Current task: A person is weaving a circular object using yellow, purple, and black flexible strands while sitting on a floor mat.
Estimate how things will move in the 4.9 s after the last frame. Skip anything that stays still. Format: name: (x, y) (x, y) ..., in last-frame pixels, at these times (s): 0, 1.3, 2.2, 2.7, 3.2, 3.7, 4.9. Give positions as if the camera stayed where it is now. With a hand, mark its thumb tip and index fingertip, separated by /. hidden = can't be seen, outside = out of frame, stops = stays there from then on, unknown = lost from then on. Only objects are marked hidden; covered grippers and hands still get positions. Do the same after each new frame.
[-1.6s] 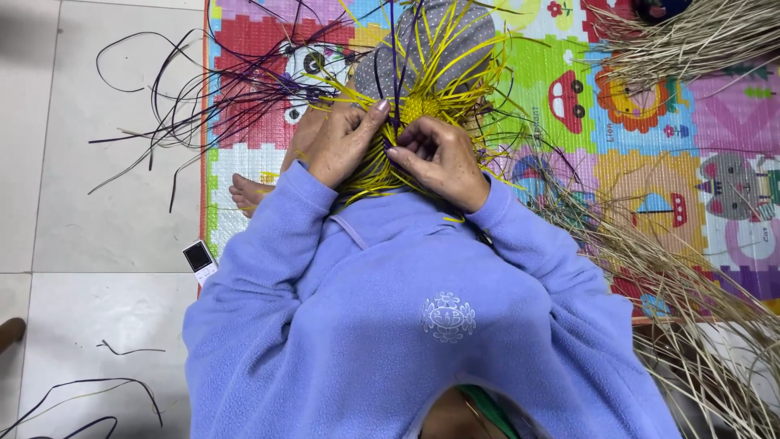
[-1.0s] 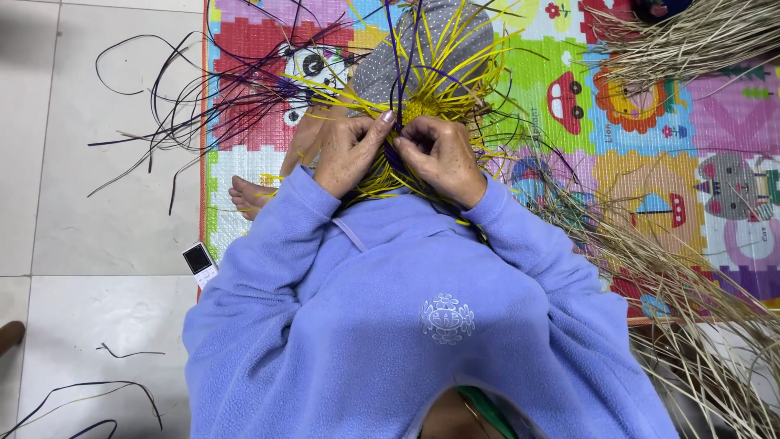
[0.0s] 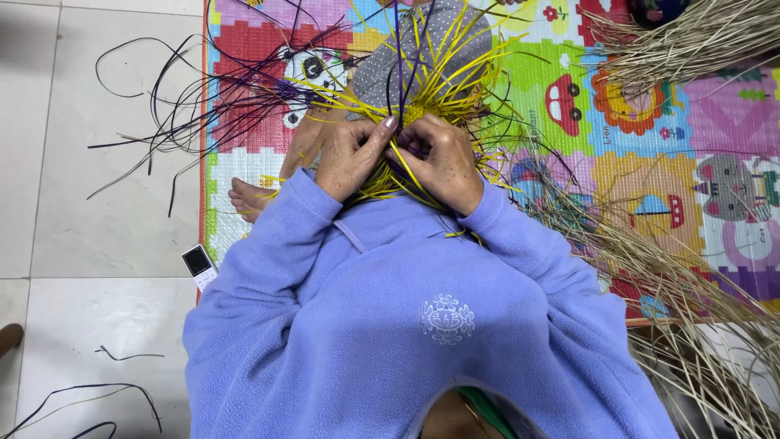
yellow and purple woven piece: (414, 116) (387, 100) (381, 101) (420, 109) (406, 107) stops
left hand: (387, 122)/(387, 153) (351, 113)/(354, 125) (341, 113)/(339, 128) (382, 118)/(371, 139) (377, 116)/(375, 139) (384, 120)/(380, 127) (372, 123)/(370, 131)
right hand: (394, 153)/(401, 147) (570, 112)/(570, 110) unknown

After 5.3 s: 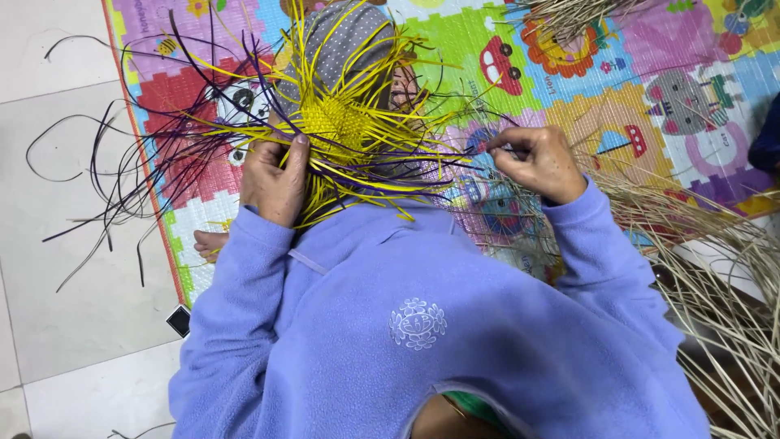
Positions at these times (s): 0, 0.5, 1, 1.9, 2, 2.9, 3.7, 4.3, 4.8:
yellow and purple woven piece: (331, 124) (329, 124) (336, 123) (337, 133) (333, 132) (350, 131) (343, 137) (354, 124) (354, 124)
single purple strand: hidden hidden hidden (345, 101) (341, 102) (335, 103) (381, 69) (366, 90) (334, 145)
left hand: (303, 141)/(300, 159) (303, 143)/(304, 154) (298, 136)/(296, 151) (300, 163)/(288, 151) (298, 160)/(295, 157) (303, 138)/(309, 140) (297, 157)/(303, 157) (295, 158)/(302, 163) (258, 180)/(264, 181)
right hand: (497, 154)/(491, 153) (471, 187)/(469, 190) (458, 219)/(454, 211) (310, 150)/(304, 142) (306, 154)/(299, 144) (336, 74)/(320, 58) outside (423, 31)/(420, 17) (405, 122)/(400, 118)

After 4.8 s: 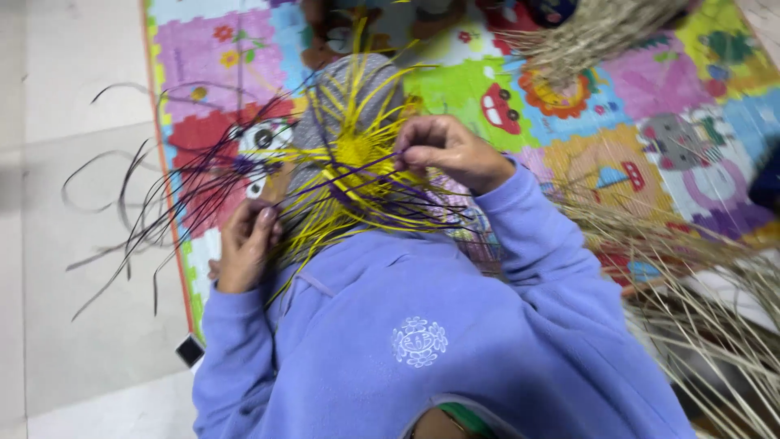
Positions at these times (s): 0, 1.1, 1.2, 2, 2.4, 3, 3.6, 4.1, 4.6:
single purple strand: (341, 178) (338, 162) (339, 158) (391, 197) (386, 199) (397, 206) (399, 209) (406, 203) (424, 209)
left hand: (269, 210)/(275, 211) (327, 231)/(329, 226) (327, 233)/(328, 230) (324, 244)/(325, 241) (319, 247)/(320, 242) (318, 247)/(319, 243) (321, 249)/(321, 243) (322, 251)/(322, 246) (349, 258)/(352, 251)
right hand: (407, 158)/(402, 154) (388, 223)/(389, 216) (396, 216)/(397, 208) (450, 207)/(460, 194) (455, 198)/(465, 187) (458, 177)/(466, 165) (469, 178)/(468, 168) (475, 165)/(478, 153) (493, 171)/(510, 160)

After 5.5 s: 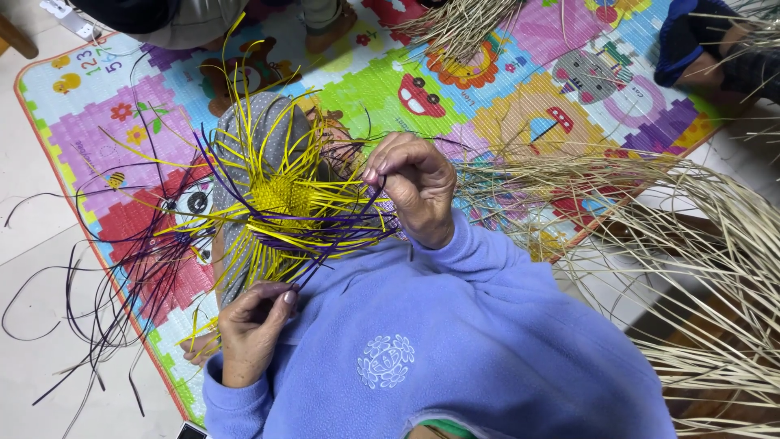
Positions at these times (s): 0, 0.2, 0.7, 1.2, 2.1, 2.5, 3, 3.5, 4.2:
yellow and purple woven piece: (280, 200) (280, 200) (280, 200) (280, 200) (280, 200) (280, 200) (280, 200) (264, 193) (262, 188)
single purple strand: (342, 234) (343, 235) (344, 234) (343, 234) (347, 227) (417, 157) (330, 194) (317, 255) (289, 201)
left hand: (291, 298)/(293, 290) (291, 298)/(292, 290) (288, 297)/(288, 291) (286, 296)/(287, 287) (288, 295)/(289, 289) (247, 295)/(247, 284) (211, 248)/(195, 244) (226, 203)/(230, 230) (248, 219)/(224, 209)
right hand: (384, 178)/(387, 165) (381, 175)/(386, 166) (379, 177)/(382, 167) (381, 177)/(380, 167) (388, 166)/(393, 156) (435, 112)/(441, 105) (325, 149)/(321, 142) (264, 204)/(262, 199) (247, 204)/(248, 200)

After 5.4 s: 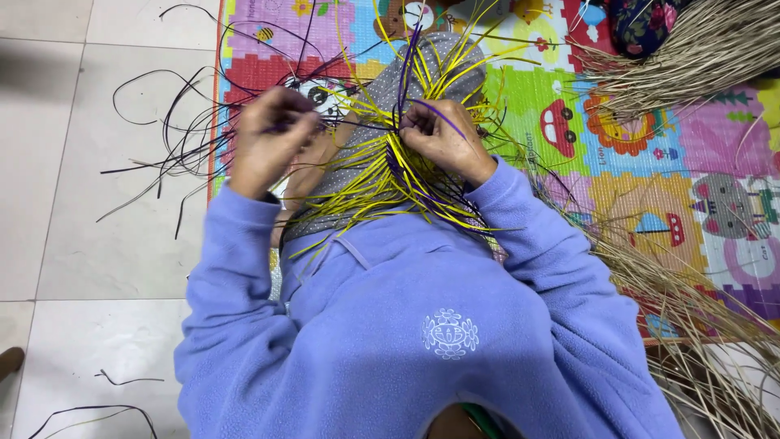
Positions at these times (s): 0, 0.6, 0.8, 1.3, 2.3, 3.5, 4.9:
single purple strand: (429, 107) (425, 107) (423, 103) (393, 101) hidden hidden hidden
left hand: (317, 119)/(311, 109) (380, 132)/(368, 129) (379, 132)/(376, 134) (377, 137)/(379, 136) (383, 138)/(382, 138) stops
right hand: (407, 136)/(406, 132) (403, 135)/(406, 135) (402, 135)/(406, 133) (402, 134)/(408, 127) (402, 145)/(401, 121) (417, 141)/(415, 139) (403, 161)/(403, 162)

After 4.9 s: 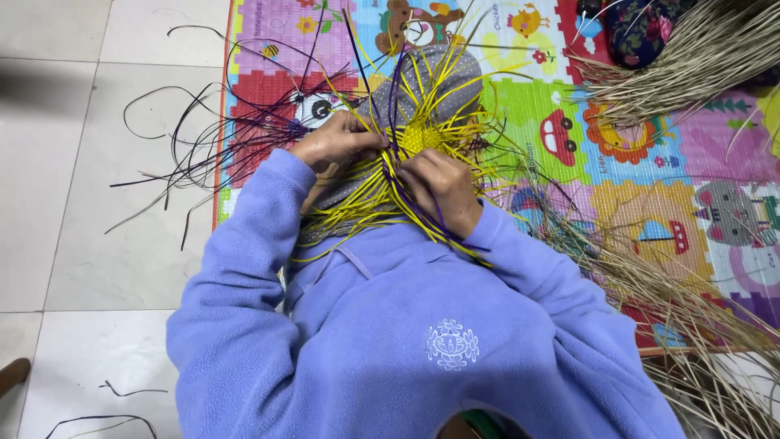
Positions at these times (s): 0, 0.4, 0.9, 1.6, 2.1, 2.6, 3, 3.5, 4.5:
left hand: (384, 144)/(382, 147) (384, 151)/(367, 155) (366, 140)/(367, 159) (379, 154)/(382, 152) (377, 158)/(380, 154) (386, 156)/(380, 160) (380, 159)/(381, 156) (382, 156)/(378, 159) (378, 161)/(375, 160)
right hand: (401, 169)/(401, 169) (419, 169)/(411, 165) (381, 171)/(393, 148) (388, 162)/(388, 142) (392, 167)/(391, 150) (393, 167)/(390, 148) (391, 168)/(388, 148) (394, 172)/(402, 170) (398, 175)/(401, 175)

